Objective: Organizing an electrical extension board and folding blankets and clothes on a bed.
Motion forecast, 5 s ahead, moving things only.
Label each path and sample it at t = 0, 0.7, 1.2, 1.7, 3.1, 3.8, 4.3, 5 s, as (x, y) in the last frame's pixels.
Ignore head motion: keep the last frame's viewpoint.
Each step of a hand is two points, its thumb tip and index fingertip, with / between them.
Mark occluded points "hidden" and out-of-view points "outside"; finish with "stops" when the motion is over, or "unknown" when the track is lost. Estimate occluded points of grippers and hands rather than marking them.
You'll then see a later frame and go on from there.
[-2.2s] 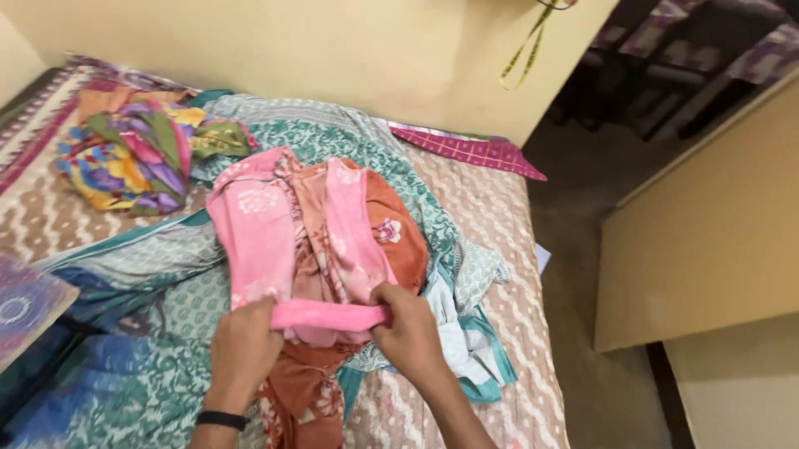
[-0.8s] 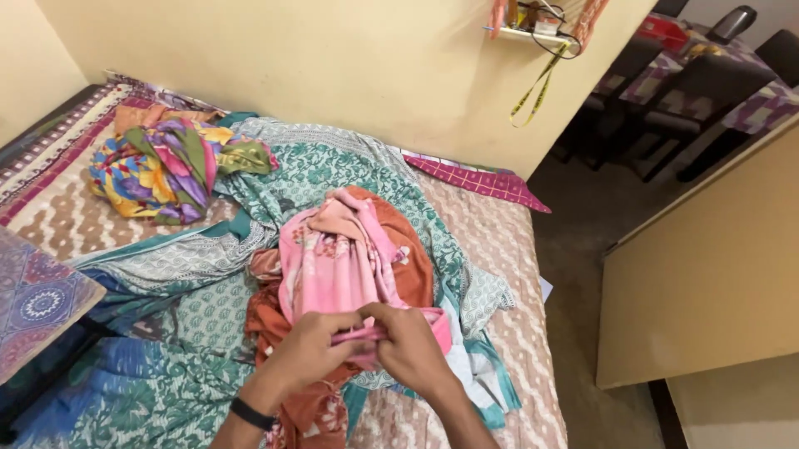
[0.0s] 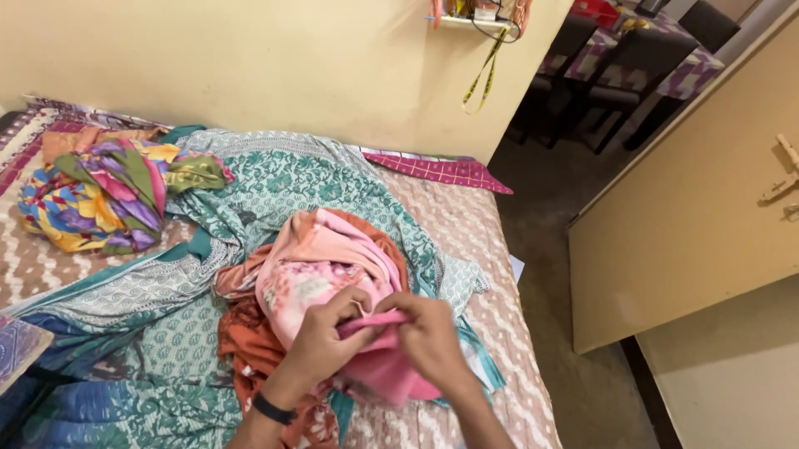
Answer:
pink and orange floral blanket: (327, 306) (331, 311) (320, 324) (321, 329) (315, 326) (309, 318) (316, 324) (314, 332)
left hand: (370, 329)/(368, 307) (333, 323)/(341, 302) (306, 338)/(304, 304) (282, 287)/(288, 280) (187, 348)/(205, 327) (297, 346)/(297, 335) (302, 333)/(293, 299) (209, 315)/(215, 294)
right hand: (405, 324)/(382, 311) (360, 329)/(351, 305) (370, 302)/(361, 310) (349, 304)/(341, 303) (413, 311)/(396, 303) (327, 343)/(299, 305) (325, 335)/(315, 304) (350, 362)/(364, 366)

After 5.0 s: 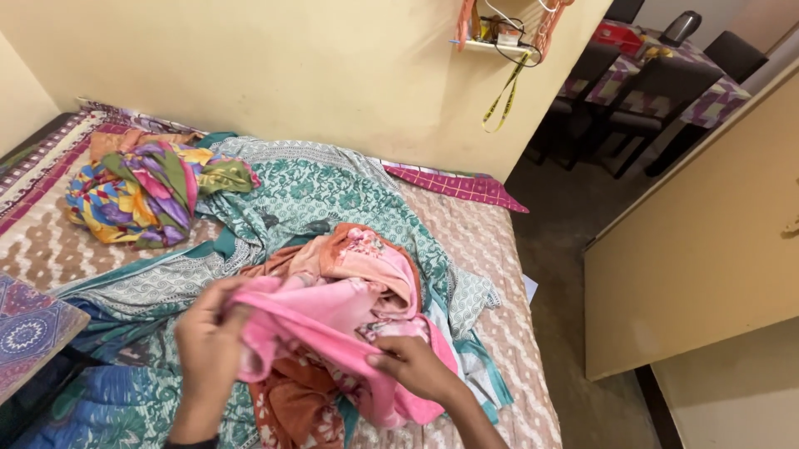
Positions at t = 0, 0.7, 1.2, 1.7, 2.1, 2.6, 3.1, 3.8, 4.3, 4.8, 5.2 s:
left hand: (248, 301)/(254, 283) (298, 307)/(294, 295) (313, 319)/(320, 309) (313, 336)/(317, 305) (206, 292)/(203, 274) (226, 281)/(237, 258) (327, 331)/(344, 285) (271, 346)/(279, 330) (274, 350)/(255, 336) (319, 356)/(323, 338) (334, 354)/(340, 336)
right hand: (371, 360)/(384, 365) (383, 308)/(378, 317) (344, 332)/(348, 316) (338, 353)/(337, 324) (399, 325)/(387, 317) (364, 378)/(347, 379) (348, 317)/(345, 295) (373, 297)/(369, 284) (360, 314)/(358, 296) (336, 355)/(326, 325) (344, 377)/(333, 344)

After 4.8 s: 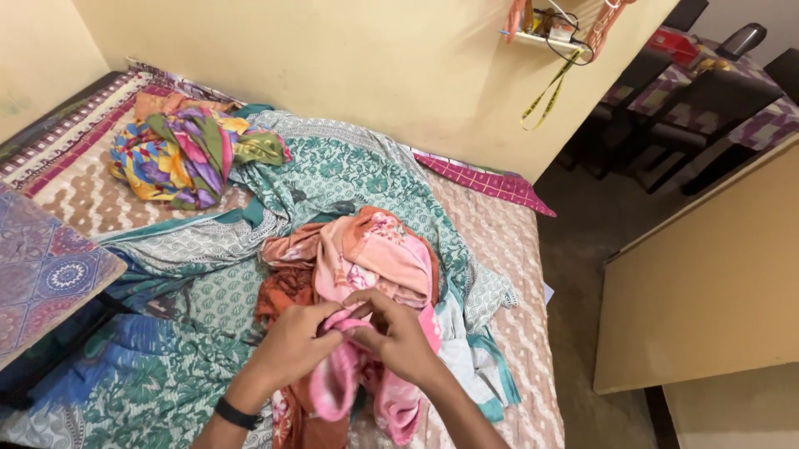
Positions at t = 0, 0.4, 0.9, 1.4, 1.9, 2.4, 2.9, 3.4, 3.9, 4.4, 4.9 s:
pink and orange floral blanket: (352, 306) (352, 309) (347, 314) (351, 307) (334, 133) (279, 184) (275, 194) (287, 207) (297, 211) (291, 217) (305, 214)
left hand: (338, 333)/(342, 316) (352, 333)/(358, 317) (302, 341)/(297, 347) (310, 348)/(302, 361) (269, 45)/(277, 54) (319, 253)/(321, 222) (291, 275)/(302, 270) (325, 281)/(325, 269) (270, 299)/(274, 295) (325, 293)/(319, 280) (285, 181)/(289, 172)
right hand: (355, 334)/(348, 303) (357, 357)/(349, 324) (358, 362)/(349, 351) (349, 353)/(344, 345) (365, 171)/(353, 157) (335, 229)/(326, 214) (311, 290)/(314, 259) (388, 233)/(386, 228) (511, 179)/(509, 169) (356, 282)/(351, 270) (358, 261)/(372, 222)

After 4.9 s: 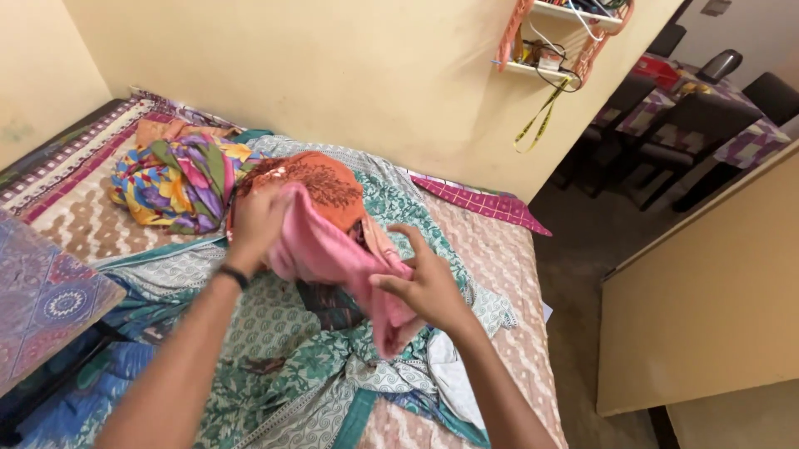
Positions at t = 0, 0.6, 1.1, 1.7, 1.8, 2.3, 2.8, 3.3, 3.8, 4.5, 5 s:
pink and orange floral blanket: (318, 231) (320, 229) (307, 251) (318, 239) (315, 231) (322, 246) (304, 244) (302, 233) (323, 243) (324, 247) (308, 247)
left hand: (298, 200)/(301, 191) (150, 248)/(143, 244) (354, 298)/(357, 283) (313, 297)/(333, 284) (328, 307)/(349, 300) (239, 289)/(266, 278) (317, 281)/(344, 254) (333, 260)/(339, 248) (290, 330)/(288, 323) (275, 256)/(279, 248) (308, 288)/(326, 278)
right hand: (371, 275)/(383, 238) (572, 228)/(581, 219) (393, 233)/(389, 221) (400, 237)/(397, 227) (383, 235)/(381, 224) (473, 288)/(458, 286) (352, 270)/(354, 245) (334, 286)/(343, 257) (498, 250)/(476, 226) (453, 246)/(438, 230) (381, 270)/(363, 273)

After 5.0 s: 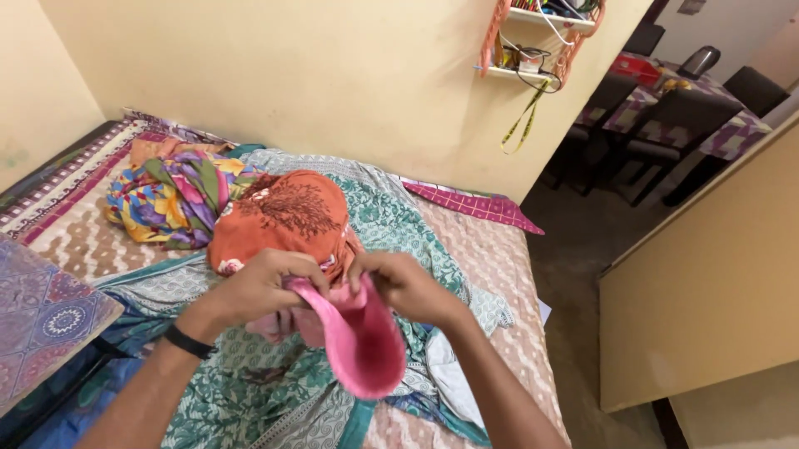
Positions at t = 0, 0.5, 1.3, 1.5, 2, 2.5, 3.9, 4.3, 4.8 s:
pink and orange floral blanket: (300, 262) (302, 262) (288, 277) (287, 277) (293, 275) (303, 271) (315, 274) stops
left hand: (303, 303)/(320, 291) (209, 279)/(220, 264) (316, 324)/(309, 322) (338, 306)/(340, 310) (349, 338)/(350, 285) (334, 378)/(326, 355) (344, 364)/(350, 362) (399, 446)/(389, 434) (343, 368)/(352, 354)
right hand: (374, 280)/(356, 284) (439, 253)/(423, 238) (407, 266)/(405, 255) (353, 308)/(356, 297) (347, 310)/(355, 293) (403, 270)/(404, 258) (384, 265)/(369, 257) (374, 279)/(360, 276) (348, 341)/(335, 339)

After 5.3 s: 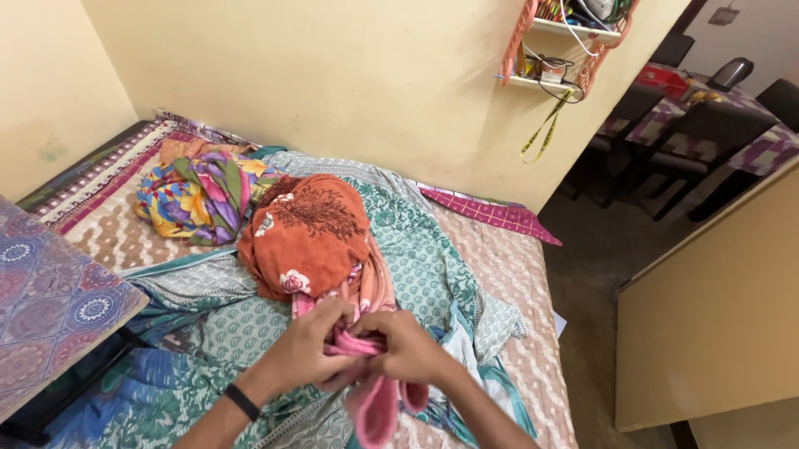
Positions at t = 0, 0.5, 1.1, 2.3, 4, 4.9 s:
pink and orange floral blanket: (325, 281) (333, 274) (341, 271) (321, 280) (312, 286) (313, 289)
left hand: (353, 357)/(349, 324) (384, 356)/(380, 293) (290, 328)/(291, 315) (275, 337)/(273, 334) unknown
right hand: (366, 360)/(356, 335) (442, 325)/(419, 312) (467, 334)/(439, 320) (425, 265)/(409, 249) (385, 311)/(359, 295) (408, 326)/(382, 315)

